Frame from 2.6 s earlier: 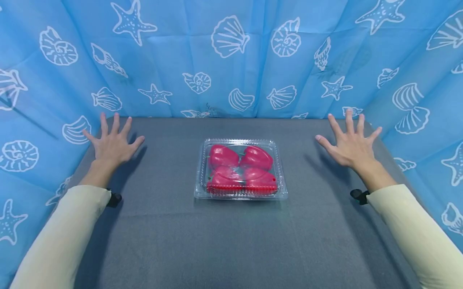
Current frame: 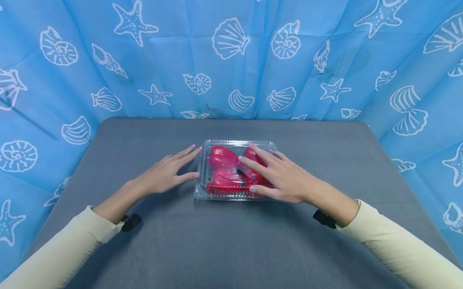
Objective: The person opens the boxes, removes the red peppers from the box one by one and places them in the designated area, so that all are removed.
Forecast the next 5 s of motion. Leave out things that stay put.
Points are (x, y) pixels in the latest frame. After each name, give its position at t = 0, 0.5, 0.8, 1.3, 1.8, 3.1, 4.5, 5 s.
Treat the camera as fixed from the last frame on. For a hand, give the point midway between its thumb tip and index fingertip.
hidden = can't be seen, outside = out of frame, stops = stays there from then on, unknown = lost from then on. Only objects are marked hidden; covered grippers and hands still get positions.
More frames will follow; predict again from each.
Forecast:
left hand: (204, 161) (205, 165) (204, 165) (205, 167) (203, 168) (205, 177) stops
right hand: (251, 175) (242, 187) (238, 191) (234, 206) (230, 208) (226, 205) (222, 203) (219, 202)

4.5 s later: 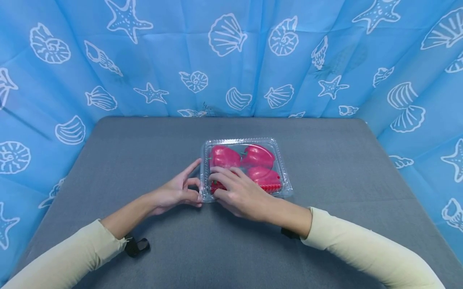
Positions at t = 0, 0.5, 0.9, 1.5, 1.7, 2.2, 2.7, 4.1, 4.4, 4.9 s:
right hand: (220, 202) (217, 202) (217, 203) (217, 202) (216, 200) (215, 203) (221, 196) (261, 180) (269, 177) (270, 180)

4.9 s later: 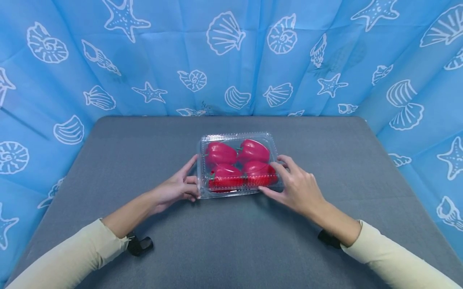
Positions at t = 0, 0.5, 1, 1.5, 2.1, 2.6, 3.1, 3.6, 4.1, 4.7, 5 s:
clear plastic clamshell box: (239, 165) (239, 165) (239, 165) (239, 165) (239, 165) (240, 167) (240, 166) (241, 166) (240, 161) (240, 155) (240, 155)
right hand: (270, 179) (273, 178) (276, 179) (276, 178) (276, 178) (277, 180) (282, 168) (290, 150) (294, 122) (292, 100) (285, 102)

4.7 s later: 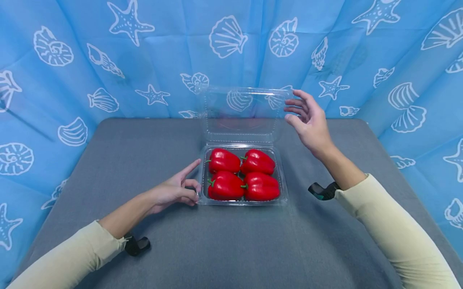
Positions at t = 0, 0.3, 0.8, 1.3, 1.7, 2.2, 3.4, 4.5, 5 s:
clear plastic clamshell box: (242, 157) (242, 157) (242, 158) (243, 162) (242, 166) stops
right hand: (294, 102) (287, 104) (281, 116) (278, 125) (275, 132) (276, 134) (273, 169) (266, 188) (265, 189)

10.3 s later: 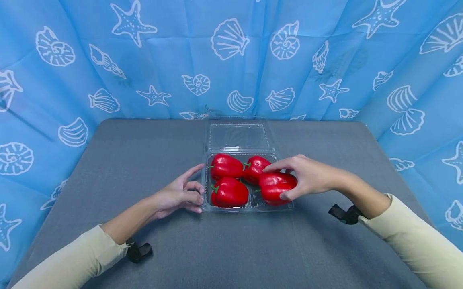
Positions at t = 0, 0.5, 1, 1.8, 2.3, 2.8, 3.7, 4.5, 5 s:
red bell pepper: (278, 188) (279, 188) (281, 185) (300, 159) (316, 146) (323, 144) stops
right hand: (276, 185) (279, 191) (283, 185) (304, 159) (321, 146) (329, 142) (335, 141) (340, 135) (323, 130)

